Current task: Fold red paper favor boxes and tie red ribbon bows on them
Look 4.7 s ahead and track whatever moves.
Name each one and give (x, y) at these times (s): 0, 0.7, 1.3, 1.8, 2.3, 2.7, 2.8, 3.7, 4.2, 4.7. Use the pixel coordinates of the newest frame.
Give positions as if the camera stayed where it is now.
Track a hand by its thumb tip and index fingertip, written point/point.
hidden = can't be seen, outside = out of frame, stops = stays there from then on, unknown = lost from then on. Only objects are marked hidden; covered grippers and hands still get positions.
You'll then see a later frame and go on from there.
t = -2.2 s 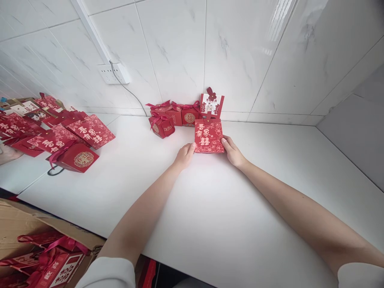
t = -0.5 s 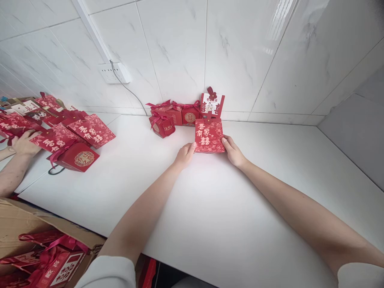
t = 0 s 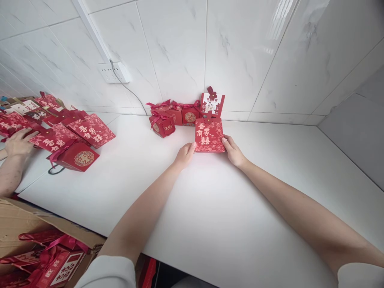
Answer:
red floral triangular favor box: (209, 136) (209, 136) (209, 136) (209, 136) (210, 136) (208, 135) (208, 135) (206, 140) (207, 140) (201, 141)
left hand: (195, 142)/(194, 152) (195, 142)/(194, 153) (195, 142)/(194, 153) (195, 142)/(194, 153) (195, 142)/(194, 153) (196, 143)/(195, 152) (195, 143)/(195, 152) (196, 143)/(199, 141) (197, 144)/(200, 141) (201, 147)/(192, 132)
right hand: (224, 138)/(219, 135) (224, 138)/(219, 135) (223, 138)/(219, 135) (223, 138)/(219, 136) (223, 138)/(219, 135) (222, 140)/(218, 131) (221, 141)/(218, 131) (217, 147)/(219, 132) (221, 141)/(222, 147) (213, 152)/(215, 147)

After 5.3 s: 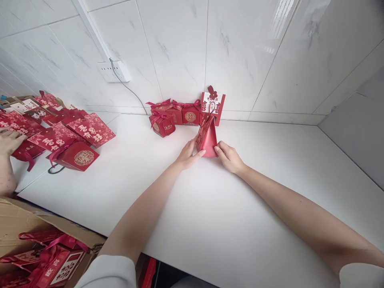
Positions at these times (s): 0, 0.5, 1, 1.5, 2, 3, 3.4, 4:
left hand: (205, 152)/(199, 133) (202, 150)/(192, 131) (202, 150)/(193, 132) (202, 151)/(194, 132) (202, 150)/(194, 133) (193, 140)/(199, 138) (188, 138)/(191, 143) (202, 156)/(199, 146)
right hand: (216, 147)/(219, 154) (214, 150)/(220, 157) (215, 151)/(220, 157) (215, 149)/(219, 155) (215, 150)/(219, 155) (218, 144)/(220, 146) (215, 147)/(218, 149) (220, 141)/(221, 144)

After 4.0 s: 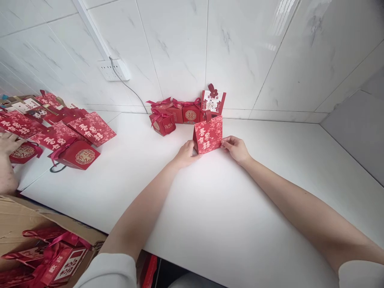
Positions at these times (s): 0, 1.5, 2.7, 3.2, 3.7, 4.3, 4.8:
red floral triangular favor box: (208, 135) (207, 139) (208, 141) stops
left hand: (203, 155)/(199, 144) (195, 140)/(200, 141) (204, 151)/(195, 153) (203, 149)/(192, 154) (203, 148)/(192, 154) (203, 149)/(193, 153) (193, 139)/(190, 155)
right hand: (220, 140)/(221, 143) (210, 158)/(220, 150) (214, 150)/(222, 152) (216, 147)/(218, 151) stops

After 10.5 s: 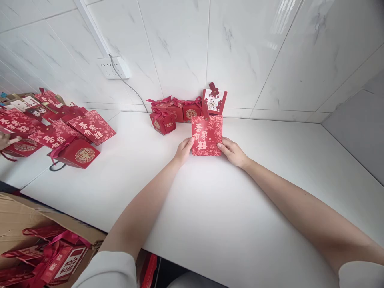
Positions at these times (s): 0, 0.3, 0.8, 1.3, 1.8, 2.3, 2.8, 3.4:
left hand: (193, 138)/(199, 139) (197, 142)/(199, 142) (196, 141)/(199, 144) (196, 140)/(199, 142) (199, 143)/(202, 139) (196, 140)/(198, 140) (211, 161)/(199, 133) (190, 137)/(191, 133)
right hand: (219, 144)/(214, 147) (222, 142)/(217, 140) (223, 140)/(218, 138) (223, 139)/(218, 137) (223, 138)/(223, 140) (221, 140)/(223, 144) (214, 150)/(221, 154) (215, 146)/(217, 134)

